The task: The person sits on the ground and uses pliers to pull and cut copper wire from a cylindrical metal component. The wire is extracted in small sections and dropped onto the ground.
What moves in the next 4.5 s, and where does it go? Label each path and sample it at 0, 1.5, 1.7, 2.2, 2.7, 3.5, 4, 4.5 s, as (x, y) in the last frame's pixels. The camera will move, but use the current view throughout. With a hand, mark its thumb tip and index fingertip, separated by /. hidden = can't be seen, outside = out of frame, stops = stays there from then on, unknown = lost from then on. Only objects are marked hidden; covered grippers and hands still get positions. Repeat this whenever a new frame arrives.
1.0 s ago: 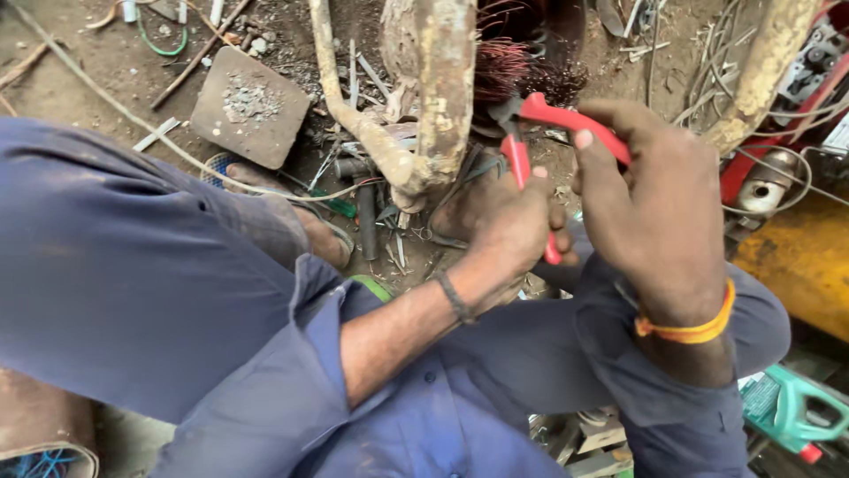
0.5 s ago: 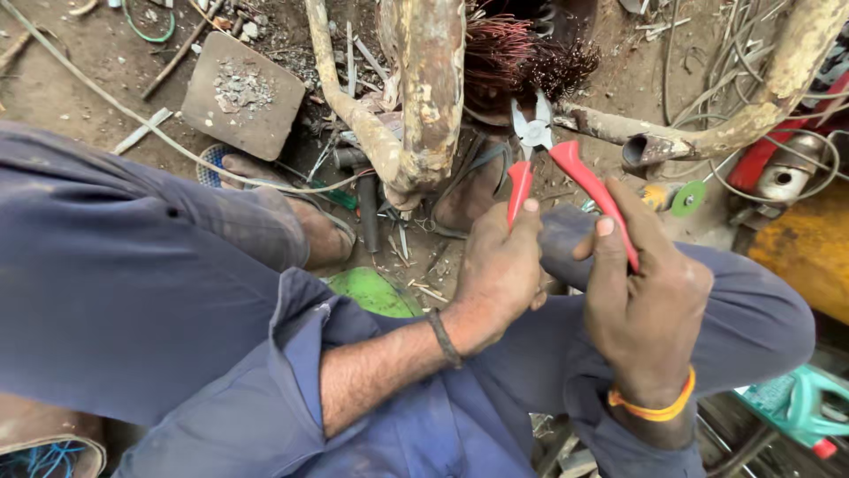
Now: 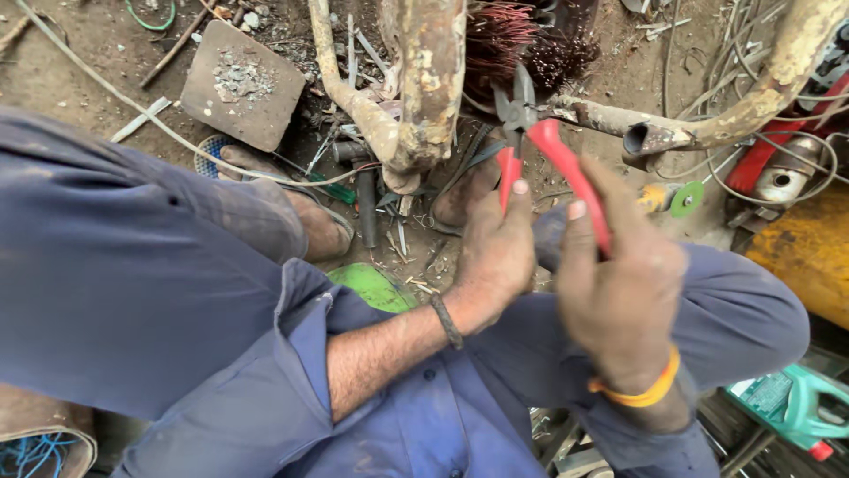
red-handled cutting pliers: (523, 133) (506, 121) (516, 91) (520, 114) (510, 109) (526, 194) (529, 128) (525, 122)
left hand: (522, 176)/(522, 174) (511, 138)/(499, 175) (515, 103)/(520, 154) (522, 125)/(505, 141) (474, 121)/(474, 148) (536, 197)/(510, 209) (516, 137)/(507, 152) (516, 131)/(533, 197)
right hand: (574, 198)/(585, 151) (516, 165)/(503, 176) (537, 122)/(524, 147) (528, 150)/(491, 158) (494, 129)/(459, 141) (521, 243)/(502, 226) (547, 185)/(531, 150) (541, 158)/(529, 161)

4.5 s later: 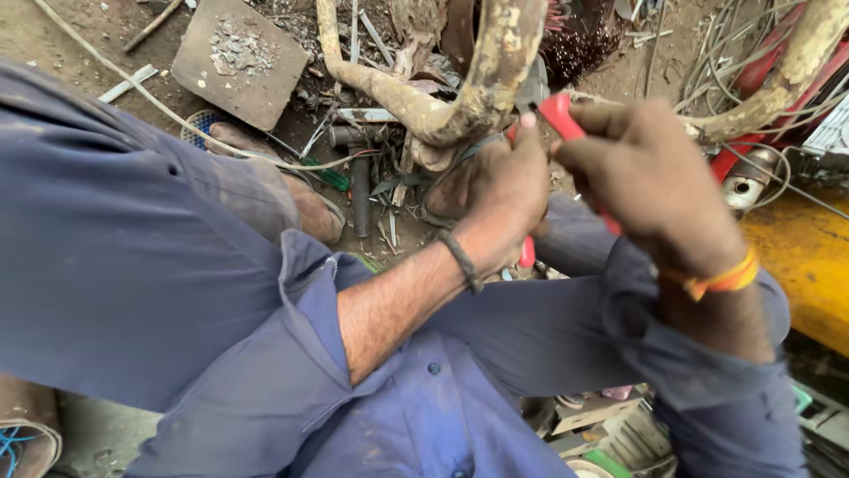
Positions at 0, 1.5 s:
left hand: (526, 120)/(537, 187) (511, 165)/(542, 189)

